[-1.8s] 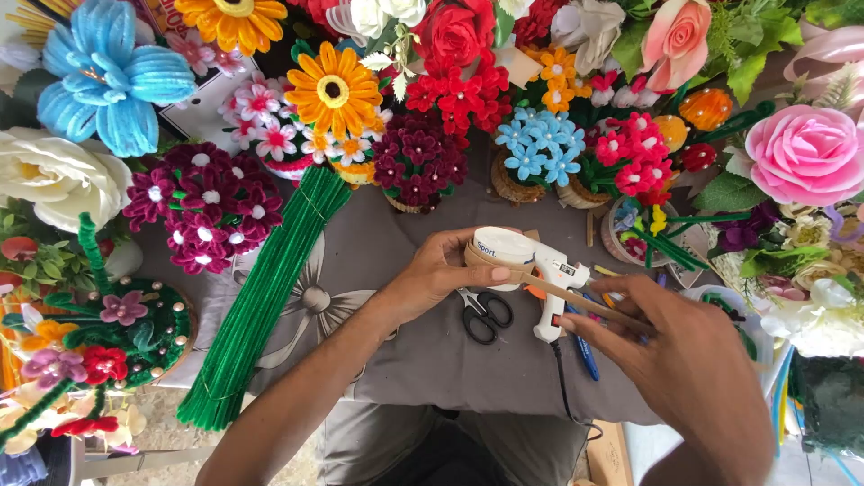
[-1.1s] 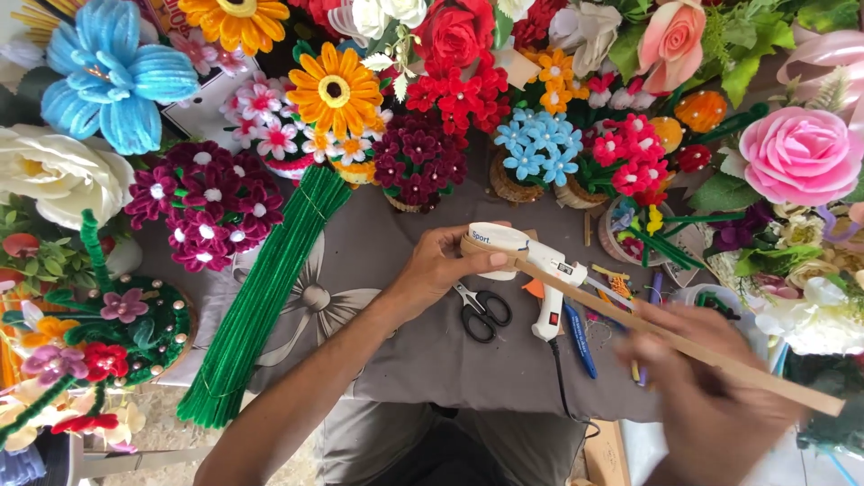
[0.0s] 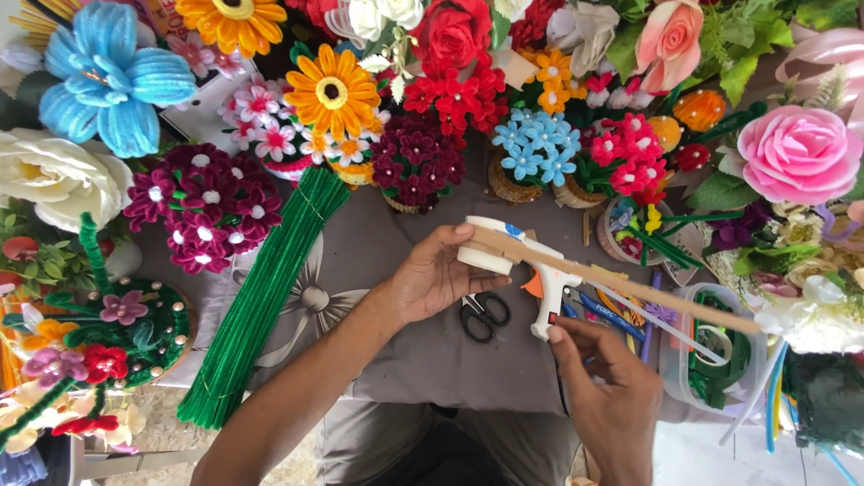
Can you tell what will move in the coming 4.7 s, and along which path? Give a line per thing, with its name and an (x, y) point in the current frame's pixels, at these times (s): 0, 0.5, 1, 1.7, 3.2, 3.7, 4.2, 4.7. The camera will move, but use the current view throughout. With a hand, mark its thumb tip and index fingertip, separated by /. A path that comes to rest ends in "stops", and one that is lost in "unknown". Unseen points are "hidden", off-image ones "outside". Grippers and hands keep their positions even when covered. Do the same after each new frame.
long brown cardboard strip: (614, 282) (637, 248) (636, 213) (629, 231) (644, 264) (644, 268) (648, 255) (650, 233)
white hot glue gun: (553, 278) (554, 275) (556, 276) (646, 301) (589, 276) (594, 277) (602, 272) (608, 270)
left hand: (470, 229)/(501, 232) (465, 217)/(503, 226) (451, 202)/(508, 223) (461, 206)/(503, 229) (486, 222)/(506, 242) (486, 224)/(506, 236) (501, 274)/(520, 267) (499, 263)/(517, 247)
right hand: (553, 336)/(555, 321) (540, 307)/(556, 327) (549, 315)/(558, 332) (634, 329)/(632, 305) (573, 297)/(577, 297) (578, 296)/(582, 315) (588, 289)/(586, 327) (596, 285)/(589, 328)

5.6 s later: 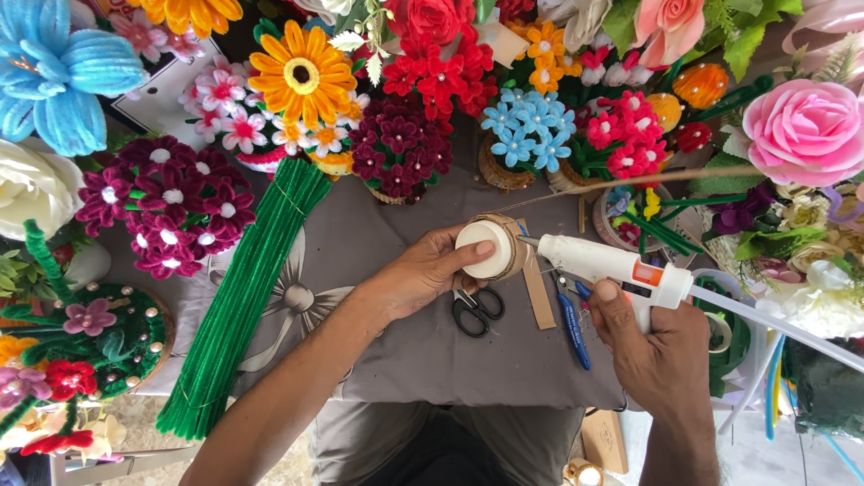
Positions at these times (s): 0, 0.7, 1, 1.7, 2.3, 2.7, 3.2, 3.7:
long brown cardboard strip: (621, 182) (614, 146) (605, 138) (595, 133) (589, 130) (584, 132) (576, 133) (569, 138)
white hot glue gun: (618, 270) (622, 279) (623, 285) (619, 297) (609, 314) (599, 325) (573, 339) (555, 348)
right hand: (606, 286)/(602, 338) (609, 291)/(613, 354) (609, 294)/(618, 362) (605, 310)/(608, 364) (596, 335)/(589, 359) (583, 348)/(590, 362) (557, 362)/(577, 353) (534, 363)/(566, 354)

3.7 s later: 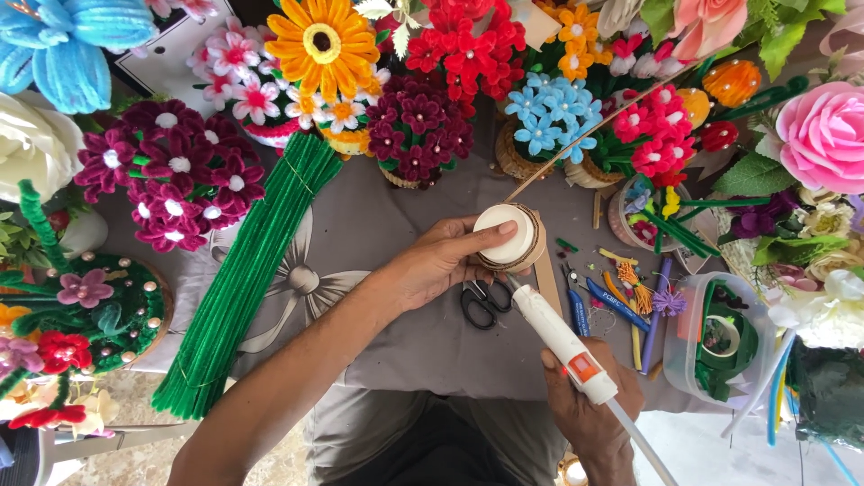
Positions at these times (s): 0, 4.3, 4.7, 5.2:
small white plastic cup: (508, 236) (534, 263) (510, 245) (509, 244)
long brown cardboard strip: (598, 127) (673, 300) (596, 269) (548, 253)
left hand: (509, 232)/(521, 232) (536, 293)/(535, 239) (499, 268)/(510, 214) (510, 275)/(513, 213)

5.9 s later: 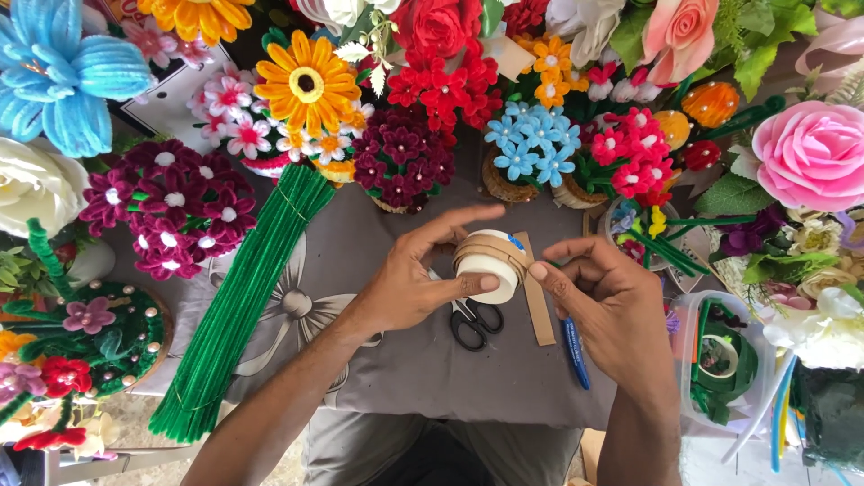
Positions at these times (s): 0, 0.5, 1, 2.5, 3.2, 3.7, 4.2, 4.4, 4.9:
small white plastic cup: (489, 266) (484, 261) (486, 263) (495, 272) (497, 273) (483, 254) (480, 246) (476, 238) (476, 238)
long brown cardboard strip: (520, 259) (526, 251) (528, 265) (538, 257) (573, 228) (542, 211) (531, 215) (512, 212) (526, 197)
left hand: (495, 284)/(499, 213) (489, 257)/(502, 225) (491, 256)/(502, 228) (495, 247)/(501, 257) (495, 318)/(514, 240) (487, 297)/(496, 218) (487, 286)/(491, 212) (485, 277)/(488, 205) (485, 272)/(487, 204)
right hand: (538, 269)/(538, 267) (543, 283)/(538, 268) (533, 291)/(538, 289) (551, 264)/(556, 256) (533, 235)/(533, 237) (512, 218)/(509, 217) (512, 214)/(501, 211) (514, 212)/(502, 207) (505, 209)/(506, 213)

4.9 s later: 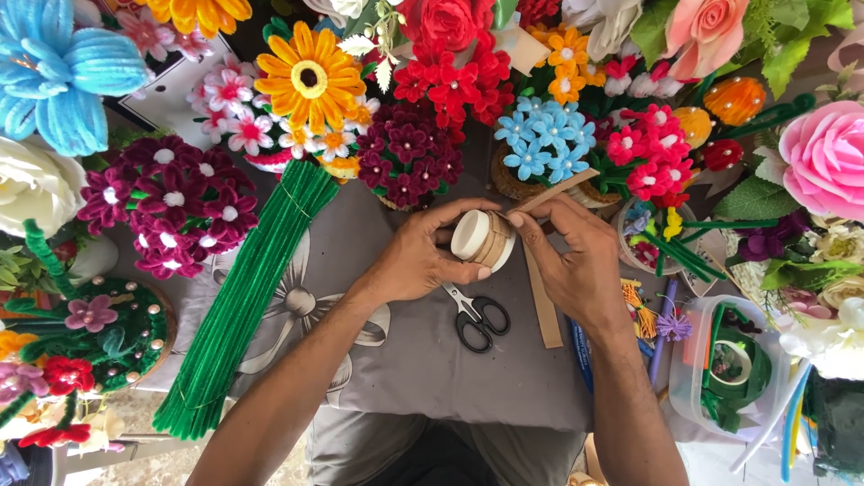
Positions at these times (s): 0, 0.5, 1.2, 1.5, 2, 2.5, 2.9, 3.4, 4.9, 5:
small white plastic cup: (482, 240) (478, 238) (473, 236) (472, 235) (472, 234) (469, 237) (470, 238) (470, 236) (481, 261) (481, 261)
long brown cardboard strip: (536, 200) (521, 214) (515, 229) (516, 228) (520, 221) (516, 227) (510, 233) (521, 249) (529, 231) (528, 231)
left hand: (491, 276)/(495, 205) (489, 272)/(491, 203) (490, 269)/(488, 202) (489, 267)/(486, 202) (489, 268)/(484, 203) (488, 267)/(483, 207) (490, 268)/(483, 209) (497, 264)/(480, 203) (514, 285)/(502, 231) (513, 285)/(502, 229)
right hand: (514, 213)/(515, 217) (516, 217)/(508, 217) (509, 229)/(500, 222) (507, 231)/(501, 224) (505, 231)/(497, 228) (498, 233)/(493, 230) (499, 236)/(490, 235) (513, 238)/(500, 228) stops

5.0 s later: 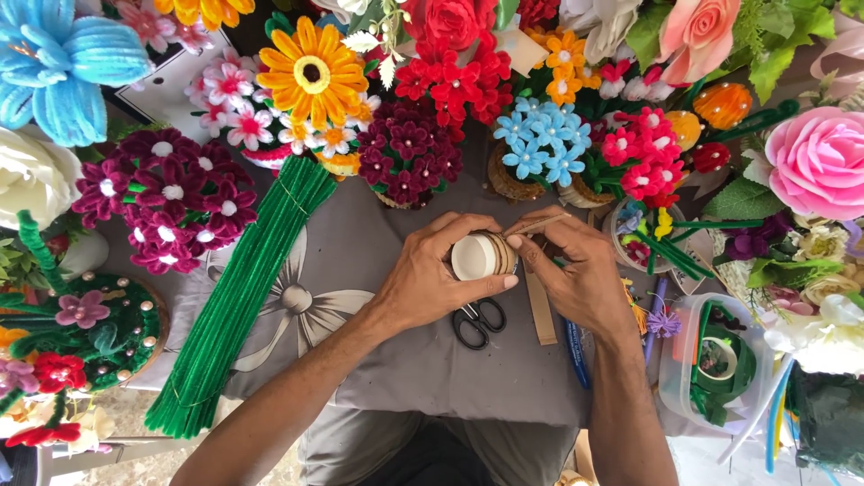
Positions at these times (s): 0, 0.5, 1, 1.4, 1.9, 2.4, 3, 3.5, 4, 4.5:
long brown cardboard strip: (527, 227) (534, 245) (541, 255) (529, 232) (538, 246) (538, 239) (544, 248) (542, 251) (502, 254) (487, 263)
black-handled scissors: (474, 316) (474, 316) (474, 316) (474, 316) (472, 327) (569, 329) (534, 302) (533, 303) (560, 307) (512, 329)
left hand: (511, 280)/(501, 225) (514, 277)/(498, 224) (502, 272)/(494, 209) (488, 248)/(477, 203) (492, 256)/(479, 210) (494, 253)/(480, 211) (502, 263)/(480, 217) (503, 266)/(481, 218) (495, 263)/(476, 212) (473, 267)/(477, 210)
right hand: (515, 231)/(505, 224) (491, 269)/(503, 219) (521, 284)/(505, 232) (511, 308)/(523, 293) (486, 350)/(501, 332) (562, 368)/(582, 358) (520, 330)/(548, 346) (519, 327)/(550, 341) (544, 346)/(561, 355) (510, 355)/(536, 350)

